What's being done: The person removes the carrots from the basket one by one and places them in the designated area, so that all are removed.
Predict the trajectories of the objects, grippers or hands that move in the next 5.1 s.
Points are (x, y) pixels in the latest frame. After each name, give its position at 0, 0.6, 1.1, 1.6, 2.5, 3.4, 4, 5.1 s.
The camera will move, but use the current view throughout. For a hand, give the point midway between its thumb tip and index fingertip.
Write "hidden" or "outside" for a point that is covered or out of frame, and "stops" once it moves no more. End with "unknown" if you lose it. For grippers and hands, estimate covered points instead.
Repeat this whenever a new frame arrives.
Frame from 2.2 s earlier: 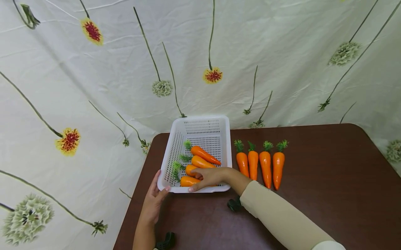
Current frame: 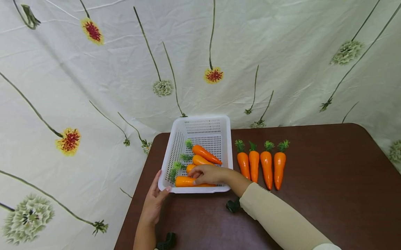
orange toy carrot: (189, 182) (188, 179) (190, 168) (190, 163) (201, 159) (228, 151) (246, 153) (277, 158)
right hand: (182, 180) (182, 177) (184, 165) (185, 159) (195, 157) (222, 149) (240, 151) (270, 156)

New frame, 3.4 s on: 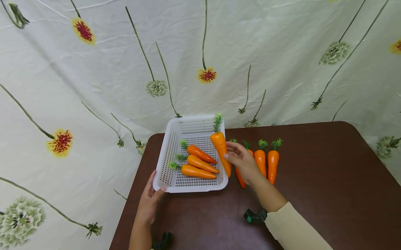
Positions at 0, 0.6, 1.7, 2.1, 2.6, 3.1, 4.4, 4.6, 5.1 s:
orange toy carrot: (222, 150) (240, 151) (270, 157) (280, 159) (287, 163) (285, 165) (280, 165) stops
right hand: (216, 148) (234, 150) (263, 154) (273, 156) (281, 160) (280, 162) (277, 162) (279, 161) (278, 157)

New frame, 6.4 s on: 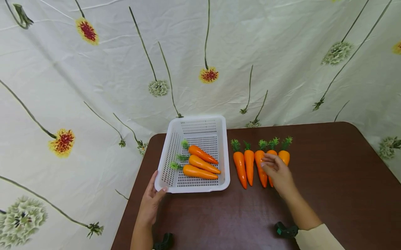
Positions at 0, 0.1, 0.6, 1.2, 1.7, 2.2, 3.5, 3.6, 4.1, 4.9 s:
right hand: (253, 158) (251, 158) (238, 159) (221, 161) (209, 163) (203, 162) (186, 164) (185, 164) (182, 167) (182, 173)

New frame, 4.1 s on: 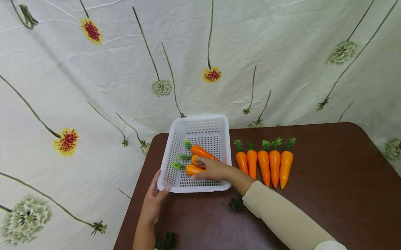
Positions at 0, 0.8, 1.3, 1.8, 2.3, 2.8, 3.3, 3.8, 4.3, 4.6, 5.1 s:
orange toy carrot: (197, 172) (198, 173) (197, 178) (196, 182) (194, 182) (192, 182) (190, 181) (190, 179) (190, 176) (190, 173) (193, 166)
right hand: (185, 167) (184, 172) (183, 174) (182, 178) (182, 181) (181, 182) (181, 180) (181, 177) (181, 173) (182, 170) (185, 165)

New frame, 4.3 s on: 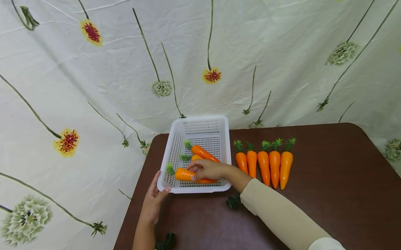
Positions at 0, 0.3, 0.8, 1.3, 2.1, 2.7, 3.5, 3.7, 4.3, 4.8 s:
orange toy carrot: (190, 176) (190, 173) (193, 166) (199, 163) (215, 160) (232, 159) (255, 159) (262, 159) (280, 160) (293, 164)
right hand: (181, 174) (182, 171) (184, 165) (190, 160) (206, 157) (223, 154) (248, 153) (254, 154) (273, 155) (285, 158)

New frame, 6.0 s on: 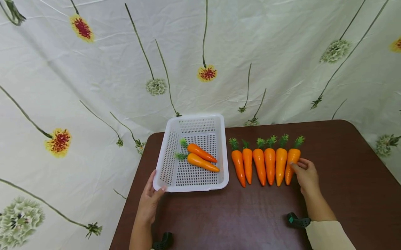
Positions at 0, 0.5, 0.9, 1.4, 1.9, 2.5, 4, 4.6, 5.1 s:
right hand: (288, 160) (287, 161) (289, 159) (288, 155) (282, 152) (270, 152) (228, 158) (212, 162) (201, 163)

